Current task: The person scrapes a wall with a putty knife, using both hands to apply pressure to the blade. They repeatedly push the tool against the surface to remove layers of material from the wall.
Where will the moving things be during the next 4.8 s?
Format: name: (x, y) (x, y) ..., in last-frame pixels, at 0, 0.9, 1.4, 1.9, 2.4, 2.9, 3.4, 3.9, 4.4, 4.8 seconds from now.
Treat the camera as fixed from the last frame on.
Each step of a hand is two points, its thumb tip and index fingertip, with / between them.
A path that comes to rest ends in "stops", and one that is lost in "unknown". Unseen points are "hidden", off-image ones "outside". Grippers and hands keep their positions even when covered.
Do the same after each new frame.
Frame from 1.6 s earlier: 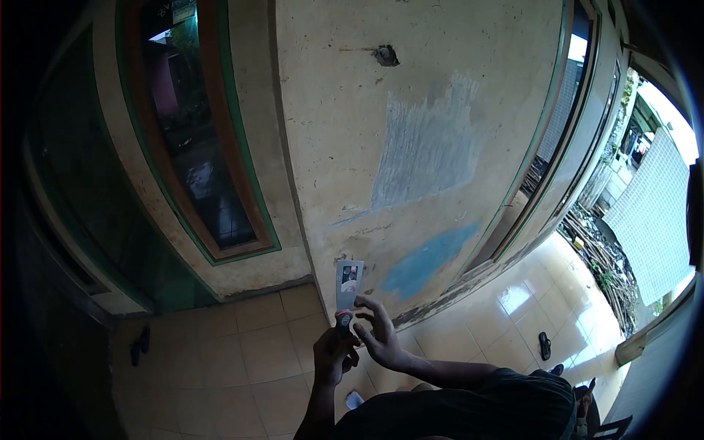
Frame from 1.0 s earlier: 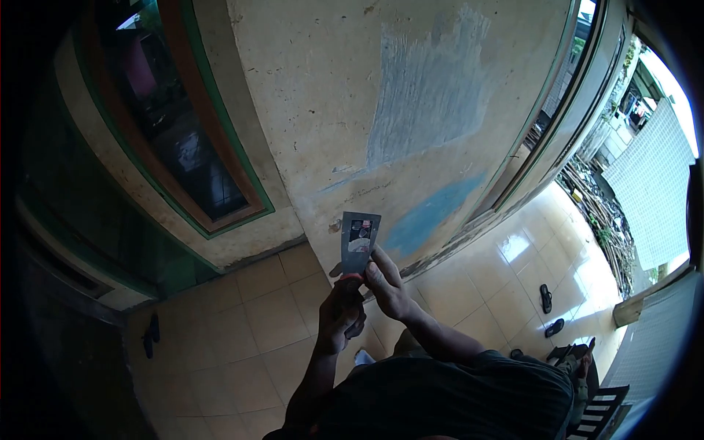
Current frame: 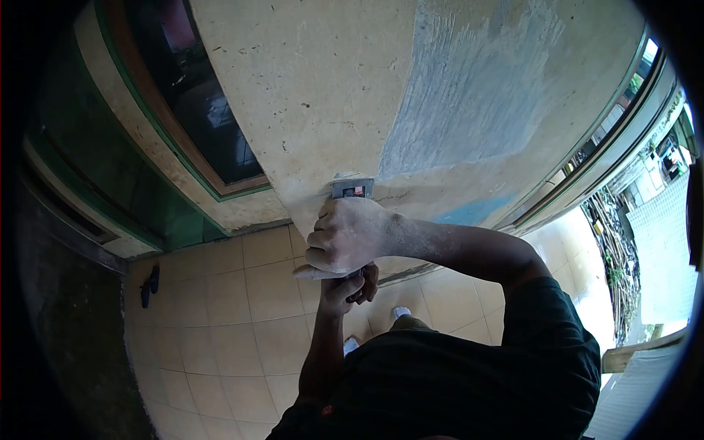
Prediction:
putty knife with black and red handle: (352, 198) (352, 193) (350, 196) (352, 181) (361, 215) (348, 224) (349, 240) (342, 250) (346, 246) (348, 239)
left hand: (360, 281)/(371, 263) (374, 271)/(368, 265) (367, 275)/(362, 271) (361, 266)/(358, 263) (377, 263)/(368, 258) (360, 272)/(346, 232) (352, 294)/(359, 284) (336, 309)/(343, 301) (343, 313)/(348, 298) (364, 297)/(361, 279)
right hand: (310, 276)/(338, 252) (307, 253)/(333, 245) (303, 245)/(331, 243) (296, 232)/(331, 235) (382, 210)/(359, 201) (357, 201)/(336, 225) (354, 248)/(333, 263) (343, 272)/(322, 280) (344, 248)/(323, 254) (351, 254)/(367, 252)

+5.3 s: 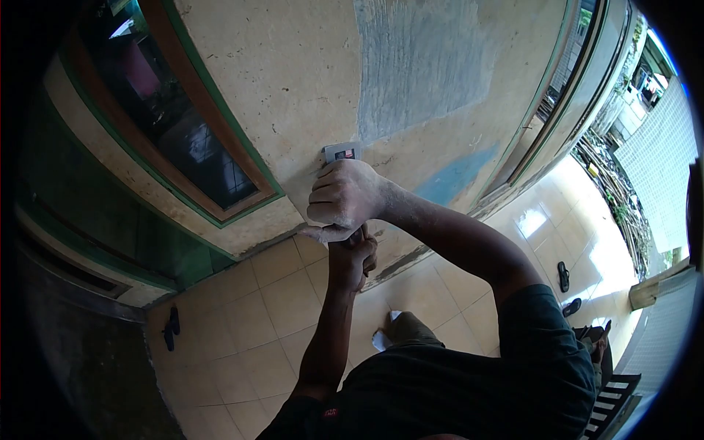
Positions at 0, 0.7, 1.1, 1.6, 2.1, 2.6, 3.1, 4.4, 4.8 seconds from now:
putty knife with black and red handle: (342, 158) (342, 152) (341, 170) (351, 138) (412, 268) (427, 228) (378, 128) (373, 120) (374, 107)
folded piece of sandpaper: hidden hidden hidden hidden hidden (391, 263) (449, 177) (445, 169) (452, 163)
left hand: (374, 248)/(364, 236) (369, 243)/(361, 232) (373, 258)/(366, 248) (370, 242)/(364, 231) (423, 315)/(424, 294) (404, 258)/(396, 239) (441, 163)/(454, 137) (433, 153)/(420, 147) (430, 148)/(426, 145)
right hand: (309, 230)/(336, 210) (306, 228)/(334, 205) (314, 250)/(336, 221) (303, 212)/(343, 195) (411, 291)/(395, 292) (434, 265)/(425, 226) (415, 209)/(397, 205) (418, 190)/(403, 197) (422, 188)/(403, 180)

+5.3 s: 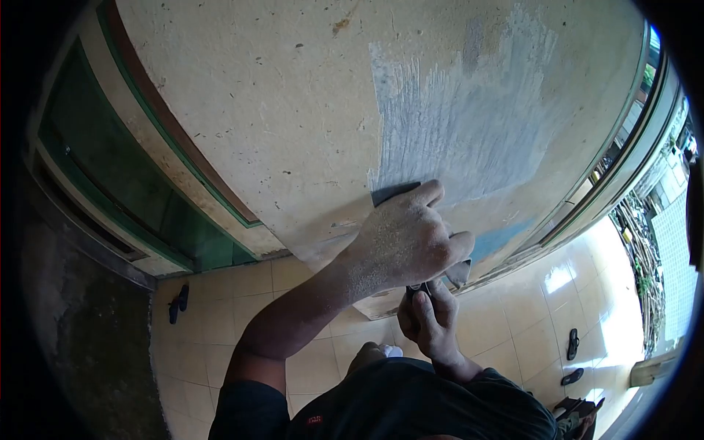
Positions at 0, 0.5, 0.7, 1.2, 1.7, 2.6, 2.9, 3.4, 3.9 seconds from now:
putty knife with black and red handle: (396, 194) (398, 190) (400, 183) (404, 170) (404, 169) (397, 190) (395, 185) (400, 191) (403, 169)
folded piece of sandpaper: (459, 273) (462, 267) (470, 262) (470, 260) (477, 256) (453, 276) (450, 277) (437, 290) (437, 275)
left hand: (445, 245)/(437, 243) (456, 242)/(440, 245) (453, 242)/(445, 241) (456, 242)/(448, 234) (462, 235)/(455, 229) (449, 254)/(446, 248) (452, 259)/(440, 248) (452, 265)/(441, 258) (443, 257)/(433, 248)
right hand: (419, 291)/(406, 267) (420, 286)/(409, 266) (431, 284)/(417, 277) (422, 280)/(410, 258) (435, 279)/(419, 257) (420, 288)/(408, 279) (416, 292)/(402, 292) (426, 290)/(413, 298) (419, 278)/(408, 288)

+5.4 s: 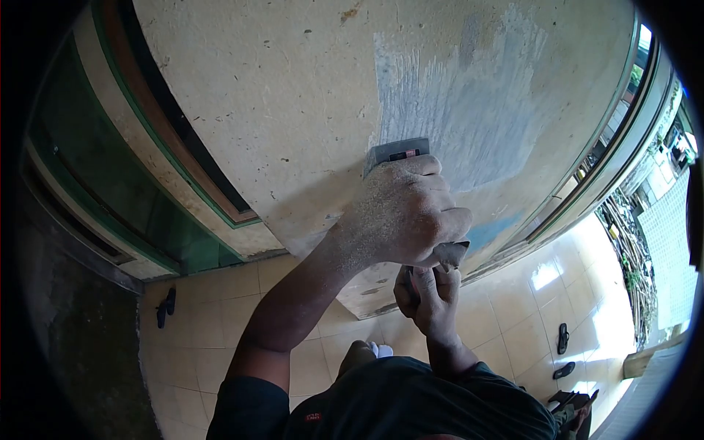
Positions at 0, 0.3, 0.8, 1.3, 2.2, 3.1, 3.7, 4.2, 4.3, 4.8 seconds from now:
putty knife with black and red handle: (400, 155) (403, 148) (402, 157) (403, 140) (396, 184) (391, 202) (391, 216) (390, 209) (390, 208) (384, 213)
folded piece of sandpaper: (450, 254) (452, 251) (449, 258) (452, 246) (440, 271) (430, 281) (428, 285) (432, 284) (435, 283) (425, 286)
left hand: (443, 242)/(443, 227) (443, 239)/(443, 226) (443, 243)/(443, 228) (436, 233)/(437, 221) (435, 259)/(425, 253) (431, 259)/(418, 257) (429, 272)/(417, 265) (439, 269)/(422, 263) (446, 268)/(428, 262) (425, 267)/(415, 259)
right hand: (419, 261)/(409, 270) (421, 259)/(409, 268) (422, 267)/(410, 275) (417, 255)/(406, 262) (410, 278)/(406, 292) (404, 285)/(400, 304) (411, 288)/(406, 304) (416, 292)/(408, 304) (421, 288)/(416, 304) (403, 288)/(399, 306)

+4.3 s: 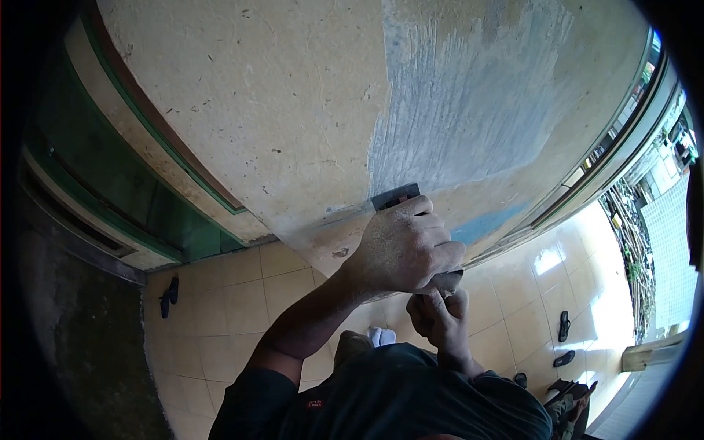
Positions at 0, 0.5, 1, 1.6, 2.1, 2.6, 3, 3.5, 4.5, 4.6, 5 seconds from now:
putty knife with black and red handle: (397, 199) (390, 203) (398, 178) (392, 198) (400, 174) (391, 186) (391, 189) (402, 175) (348, 287) (362, 316) (371, 317)
folded piece of sandpaper: (445, 282) (434, 284) (446, 271) (438, 283) (448, 272) (439, 277) (436, 275) (451, 268) (340, 334) (320, 340) (323, 381)
left hand: (457, 266)/(439, 260) (434, 263)/(425, 255) (443, 252)/(431, 248) (437, 265)/(426, 258) (442, 258)/(433, 244) (438, 262)/(424, 254) (429, 262)/(422, 250) (436, 255)/(434, 245) (362, 332)/(350, 331) (343, 333)/(333, 338) (347, 358)/(331, 356)
right hand: (430, 286)/(424, 303) (410, 284)/(406, 303) (414, 272)/(406, 291) (411, 285)/(404, 305) (415, 273)/(405, 292) (407, 280)/(403, 303) (408, 277)/(399, 298) (415, 271)/(404, 291) (365, 332)/(357, 340) (369, 351)/(357, 348) (375, 344)/(362, 340)

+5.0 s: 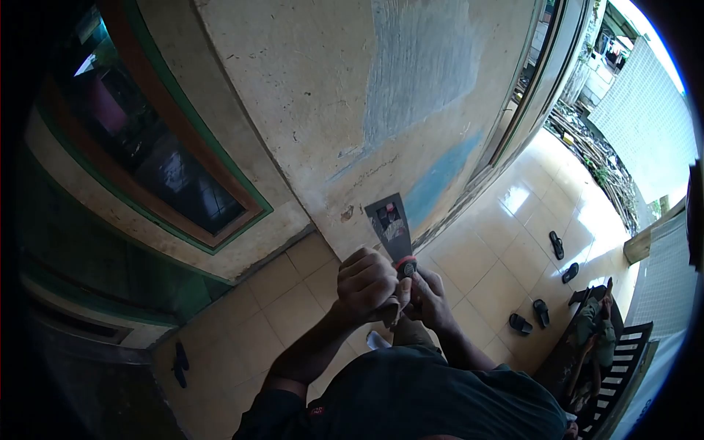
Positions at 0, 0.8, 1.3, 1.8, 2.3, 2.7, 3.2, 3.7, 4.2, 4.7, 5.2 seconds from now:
putty knife with black and red handle: (400, 249) (382, 137) (376, 167) (367, 166) (371, 165) (369, 168) (372, 142) (372, 154) (375, 146) (383, 129) (403, 256)
folded piece of sandpaper: (393, 313) (423, 207) (415, 225) (417, 217) (418, 222) (418, 219) (428, 200) (423, 211) (424, 203) (430, 194) (361, 298)
left hand: (405, 276)/(388, 287) (420, 187)/(407, 188) (413, 204)/(404, 205) (412, 198)/(403, 201) (413, 203)/(404, 204) (411, 201)/(405, 201) (418, 182)/(410, 185) (422, 193)/(411, 193) (416, 189)/(404, 192) (410, 183)/(401, 181) (374, 295)/(367, 302)
right hand: (415, 269)/(401, 277) (401, 210)/(393, 233) (395, 224)/(392, 246) (390, 223)/(390, 239) (391, 223)/(387, 241) (388, 225)/(390, 242) (394, 207)/(395, 221) (391, 216)/(392, 231) (390, 206)/(388, 228) (389, 196)/(376, 209) (403, 270)/(384, 280)

